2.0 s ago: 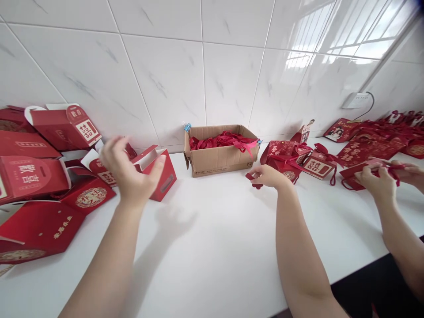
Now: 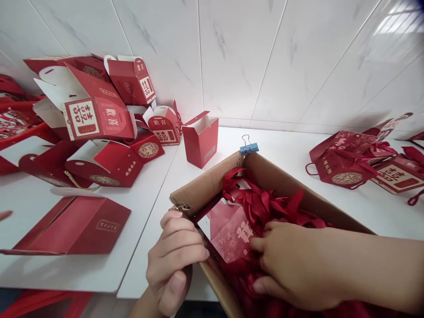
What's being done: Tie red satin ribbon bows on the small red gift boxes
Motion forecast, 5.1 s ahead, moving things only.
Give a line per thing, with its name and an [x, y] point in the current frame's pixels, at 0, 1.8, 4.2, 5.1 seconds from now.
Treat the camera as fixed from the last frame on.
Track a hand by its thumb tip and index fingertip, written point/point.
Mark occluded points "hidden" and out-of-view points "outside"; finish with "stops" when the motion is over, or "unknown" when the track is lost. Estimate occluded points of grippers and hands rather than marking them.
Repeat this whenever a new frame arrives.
brown cardboard box: [268, 238] [286, 254] [274, 124] [274, 124]
heap of red satin ribbons: [278, 230] [275, 270] [274, 112] [270, 116]
left hand: [183, 271]/[210, 259] [208, 274]/[211, 257] [194, 144]/[172, 121] [262, 114]/[259, 111]
right hand: [261, 290]/[254, 280] [200, 235]/[196, 230] [284, 175]/[278, 183] [301, 167]/[293, 174]

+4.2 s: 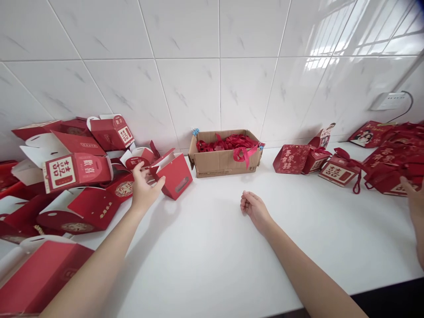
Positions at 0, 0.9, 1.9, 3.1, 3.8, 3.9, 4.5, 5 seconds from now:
red gift box with window: [174, 175] [174, 175] [226, 203] [220, 199] [220, 189] [221, 186] [232, 204] [225, 206]
left hand: [167, 178]/[147, 163] [226, 142]/[224, 140] [201, 195]/[197, 191] [210, 195]/[209, 186] [204, 177]/[193, 166] [204, 171]/[197, 160] [207, 167]/[209, 158] [213, 177]/[218, 175]
right hand: [245, 191]/[244, 199] [259, 181]/[257, 188] [242, 196]/[239, 196] [230, 185]/[232, 179] [231, 169]/[244, 166] [233, 163]/[247, 158] [232, 159]/[234, 157] [233, 179]/[234, 176]

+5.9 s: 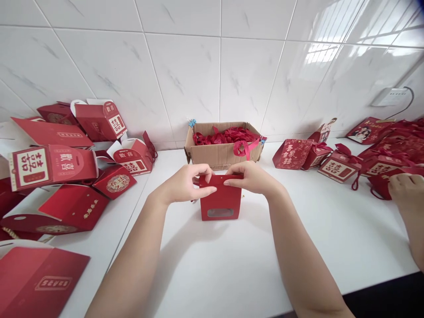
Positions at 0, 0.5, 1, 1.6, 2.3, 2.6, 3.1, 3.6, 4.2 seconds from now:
red gift box with window: [221, 198] [220, 199] [220, 199] [213, 203] [213, 205] [218, 227] [204, 275] [208, 273] [206, 272]
small brass fastener: hidden hidden hidden [243, 194] [242, 195] [230, 181] [192, 221] [192, 224] [197, 225]
left hand: [213, 188]/[209, 184] [218, 184]/[221, 180] [218, 183]/[220, 181] [211, 186]/[212, 187] [212, 187]/[213, 187] [204, 198]/[207, 198] [187, 228]/[189, 227] [190, 227]/[194, 226] [195, 230]/[202, 226]
right hand: [227, 182]/[229, 185] [227, 186]/[233, 187] [227, 186]/[234, 187] [246, 191]/[245, 186] [245, 200]/[243, 196] [232, 187]/[233, 185] [205, 223]/[191, 232] [208, 230]/[196, 231] [212, 223]/[200, 233]

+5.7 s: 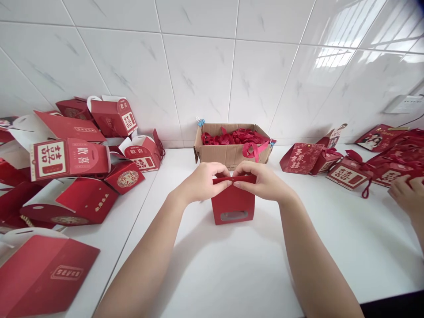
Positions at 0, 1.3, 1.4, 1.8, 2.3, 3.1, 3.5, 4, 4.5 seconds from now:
left hand: [230, 182]/[229, 183] [226, 178]/[227, 183] [225, 178]/[227, 183] [226, 179]/[227, 185] [226, 179]/[228, 184] [225, 179]/[227, 184] [226, 179]/[227, 185] [227, 179]/[227, 186] [227, 171]/[224, 182]

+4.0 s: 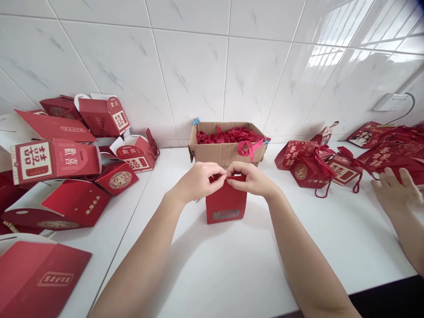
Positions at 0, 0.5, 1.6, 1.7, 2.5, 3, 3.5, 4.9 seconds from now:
red gift box with window: [226, 201] [225, 202] [238, 204] [237, 205] [252, 199] [270, 210] [239, 238] [238, 238]
heap of red satin ribbons: [230, 136] [230, 136] [230, 136] [230, 136] [230, 136] [230, 136] [230, 136] [237, 150]
small brass fastener: [227, 176] hidden [243, 182] [241, 221] stops
left hand: [221, 178]/[222, 185] [222, 170]/[219, 181] [220, 175]/[215, 181] [223, 178]/[217, 186] [218, 187]/[213, 181] [209, 166]/[211, 165] [206, 182]/[210, 182] [208, 181]/[209, 180]
right hand: [231, 182]/[229, 182] [225, 183]/[230, 183] [241, 169]/[261, 183] [245, 166]/[267, 182] [260, 186]/[271, 188] [276, 194]/[291, 192] [240, 220]/[260, 215] [209, 173]/[212, 166]

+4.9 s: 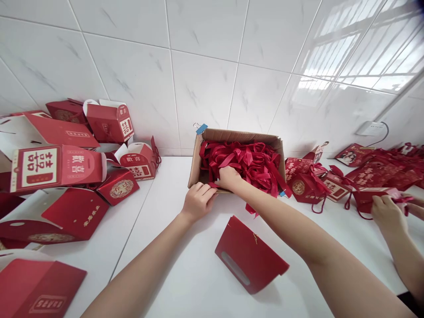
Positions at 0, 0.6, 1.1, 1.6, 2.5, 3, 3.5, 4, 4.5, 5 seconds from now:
red gift box with window: [250, 255] [250, 255] [250, 255] [250, 255] [250, 255] [250, 255] [250, 255] [250, 255] [250, 255] [245, 248]
heap of red satin ribbons: [244, 164] [243, 167] [251, 161] [248, 156] [250, 148] [246, 143] [236, 154] stops
white and red printed card: hidden [232, 159] [244, 149] [245, 147] [247, 153] [242, 149] [226, 127] [257, 141] [247, 209] hidden
left hand: [215, 194]/[216, 192] [215, 192]/[217, 189] [217, 192]/[220, 189] [226, 184]/[220, 192] [253, 159]/[253, 154] [228, 153]/[230, 151] [229, 129]/[221, 126] [215, 130]/[214, 137] [243, 217]/[249, 200] [244, 211]/[252, 219]
right hand: [214, 184]/[217, 177] [241, 165]/[246, 167] [255, 150]/[257, 153] [252, 146]/[258, 149] [259, 153]/[262, 156] [251, 149]/[253, 151] [243, 129]/[243, 126] [270, 140]/[273, 137] [256, 200]/[255, 195] [275, 258]/[248, 203]

